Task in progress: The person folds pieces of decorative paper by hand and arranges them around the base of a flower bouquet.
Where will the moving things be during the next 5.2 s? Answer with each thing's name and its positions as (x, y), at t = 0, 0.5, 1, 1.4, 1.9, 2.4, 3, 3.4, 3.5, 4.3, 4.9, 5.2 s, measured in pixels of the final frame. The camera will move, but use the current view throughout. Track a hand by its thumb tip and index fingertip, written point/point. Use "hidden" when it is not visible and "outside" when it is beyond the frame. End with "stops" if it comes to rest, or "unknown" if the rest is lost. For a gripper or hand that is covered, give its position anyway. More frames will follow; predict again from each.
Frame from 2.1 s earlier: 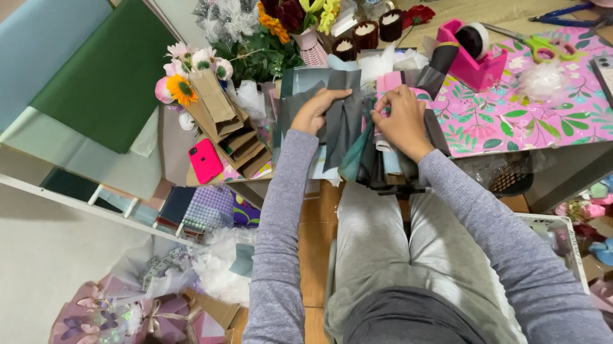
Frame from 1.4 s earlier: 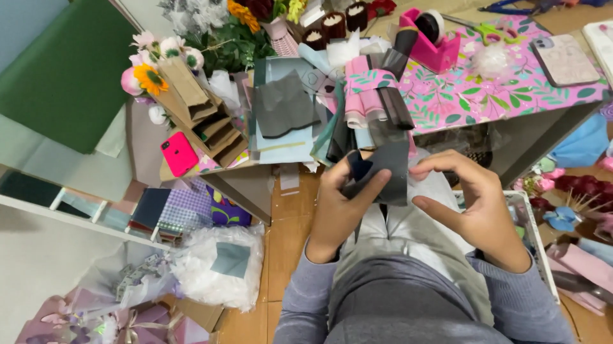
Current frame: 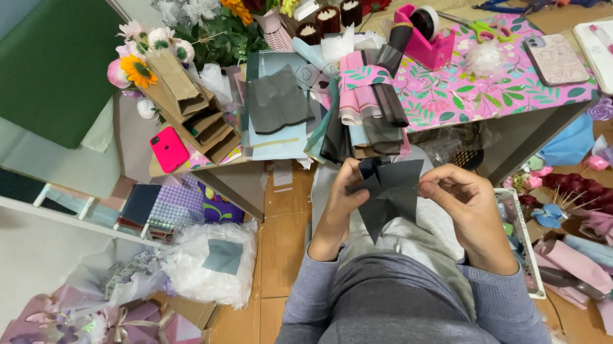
dark grey-blue wrapping paper sheet: (391, 193) (420, 170) (405, 208) (402, 213) (399, 213) (402, 216) (403, 205) (388, 191) (388, 191) (402, 189) (414, 180) (419, 188)
left hand: (367, 191)/(365, 177) (403, 192)/(384, 159) (394, 195)/(376, 204) (394, 198)/(383, 201) (393, 196)/(385, 195) (394, 195)/(388, 195) (381, 193)/(373, 198) (369, 182)/(360, 191) (364, 182)/(359, 190) (383, 175)/(379, 178) (387, 183)/(380, 190) (388, 184)/(368, 199)
right hand: (422, 184)/(420, 184) (453, 168)/(446, 170) (479, 166)/(462, 157) (401, 189)/(406, 181) (404, 184)/(404, 186) (408, 179)/(409, 185) (431, 173)/(432, 174) (486, 139)/(487, 140) (500, 121)/(503, 119) (500, 80)/(485, 74) (440, 171)/(445, 172) (444, 175)/(458, 189)

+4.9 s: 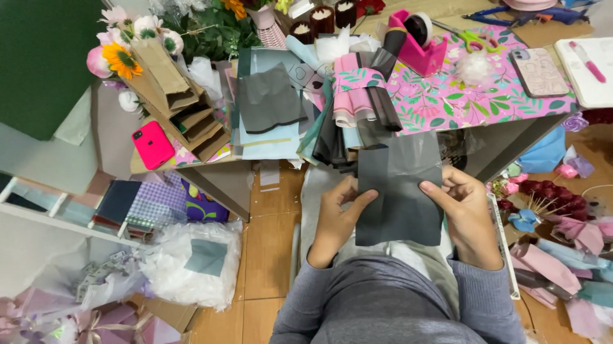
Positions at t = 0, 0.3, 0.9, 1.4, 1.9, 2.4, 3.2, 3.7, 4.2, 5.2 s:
dark grey-blue wrapping paper sheet: (399, 191) (405, 200) (416, 216) (442, 173) (386, 177) (393, 184) (386, 185) (387, 183) (387, 195) (403, 223)
left hand: (374, 193)/(366, 199) (375, 195)/(355, 210) (376, 190)/(387, 194) (384, 196)/(379, 170) (374, 189)/(379, 170) (378, 196)/(388, 192) (384, 193)/(393, 199) (382, 190)/(390, 199) (355, 192)/(366, 190) (359, 187)/(361, 188)
right hand: (425, 183)/(430, 184) (429, 189)/(442, 203) (436, 197)/(469, 219) (459, 172)/(473, 193) (395, 196)/(395, 194) (388, 207)/(391, 208) (401, 198)/(400, 204) (409, 192)/(407, 199) (482, 129)/(477, 134) (434, 150)/(414, 135)

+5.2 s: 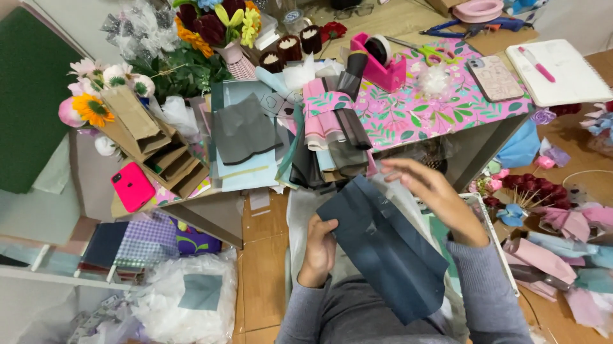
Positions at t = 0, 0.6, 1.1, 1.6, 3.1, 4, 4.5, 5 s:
dark grey-blue wrapping paper sheet: (385, 247) (372, 223) (372, 227) (384, 237) (410, 217) (413, 243) (398, 199) (382, 189)
left hand: (338, 215)/(340, 216) (330, 214)/(338, 206) (345, 217)/(318, 176) (383, 204)/(383, 195) (411, 190)/(410, 192) (392, 213)/(392, 217) (370, 187)/(372, 192) (345, 200)/(345, 200)
right hand: (400, 177)/(382, 162) (398, 195)/(400, 194) (387, 199)/(386, 197) (387, 203)/(385, 205) (421, 195)/(417, 196) (408, 91)/(413, 79) (398, 158)/(391, 147) (368, 203)/(369, 192)

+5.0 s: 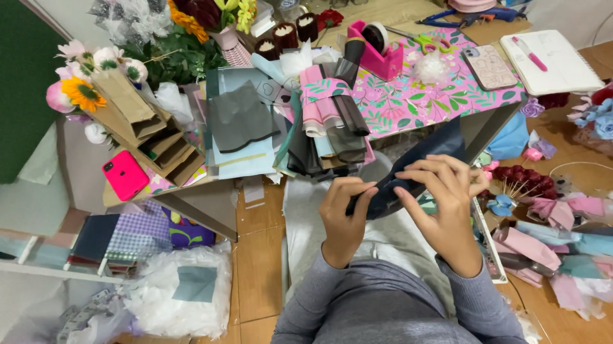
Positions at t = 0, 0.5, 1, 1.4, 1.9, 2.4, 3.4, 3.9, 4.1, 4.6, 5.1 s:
dark grey-blue wrapping paper sheet: (412, 172) (381, 211) (388, 182) (393, 172) (397, 171) (397, 170) (390, 174) stops
left hand: (373, 184)/(373, 184) (370, 192)/(368, 191) (366, 196)/(361, 184) (354, 189)/(363, 185) (364, 192)/(367, 188) (362, 192)/(366, 188) stops
right hand: (395, 187)/(397, 176) (378, 204)/(382, 198) (374, 199)/(376, 198) (376, 194)/(376, 190) (370, 194)/(377, 194) (370, 195)/(375, 194) (366, 199)/(373, 196) (368, 201)/(375, 197) (368, 202)/(376, 198) stops

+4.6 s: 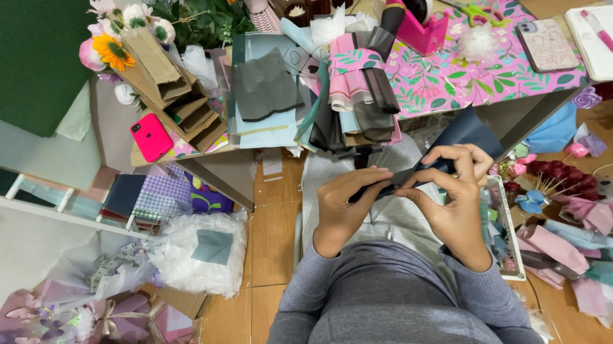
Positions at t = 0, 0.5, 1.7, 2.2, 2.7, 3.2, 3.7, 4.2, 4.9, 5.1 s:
dark grey-blue wrapping paper sheet: (425, 158) (426, 159) (425, 160) (423, 161) (426, 160) (428, 157) (428, 158) (429, 159) (417, 161) (406, 160)
left hand: (389, 178)/(390, 174) (389, 178)/(390, 173) (388, 176)/(388, 169) (392, 186)/(388, 171) (392, 183)/(390, 180) (387, 183)/(388, 179) (386, 182)/(389, 175) (398, 189)/(396, 176) (387, 173)/(385, 168) (384, 168)/(387, 170)
right hand: (395, 187)/(404, 182) (396, 188)/(404, 185) (397, 190)/(405, 186) (397, 193)/(404, 187) (398, 193)/(405, 187) (399, 194)/(406, 190) (400, 192)/(406, 190) (402, 194)/(409, 191) (394, 196)/(395, 172) (395, 194)/(388, 180)

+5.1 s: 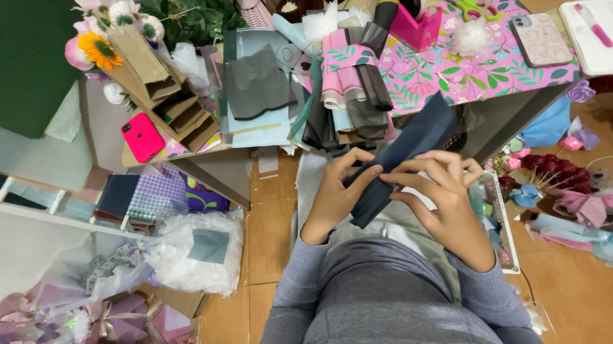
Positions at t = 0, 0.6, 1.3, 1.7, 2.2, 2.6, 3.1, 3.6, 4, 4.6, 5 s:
dark grey-blue wrapping paper sheet: (402, 158) (411, 193) (388, 150) (364, 131) (376, 151) (374, 163) (366, 143) (360, 108) (376, 124) (377, 131) (358, 124)
left hand: (381, 166)/(384, 167) (392, 182)/(393, 185) (365, 160)/(366, 159) (336, 145)/(337, 145) (351, 158)/(351, 163) (349, 162)/(350, 171) (344, 151)/(342, 148) (320, 138)/(327, 139) (314, 144)/(319, 143) (314, 150)/(292, 140) (371, 168)/(357, 160)
right hand: (392, 191)/(385, 178) (390, 214)/(400, 210) (402, 183)/(395, 191) (407, 176)/(398, 181) (481, 34)/(478, 33) (464, 5)/outside (461, 21)/(478, 13) (392, 146)/(383, 119) (376, 182)/(378, 154) (389, 161)/(394, 144) (379, 162)/(379, 150)

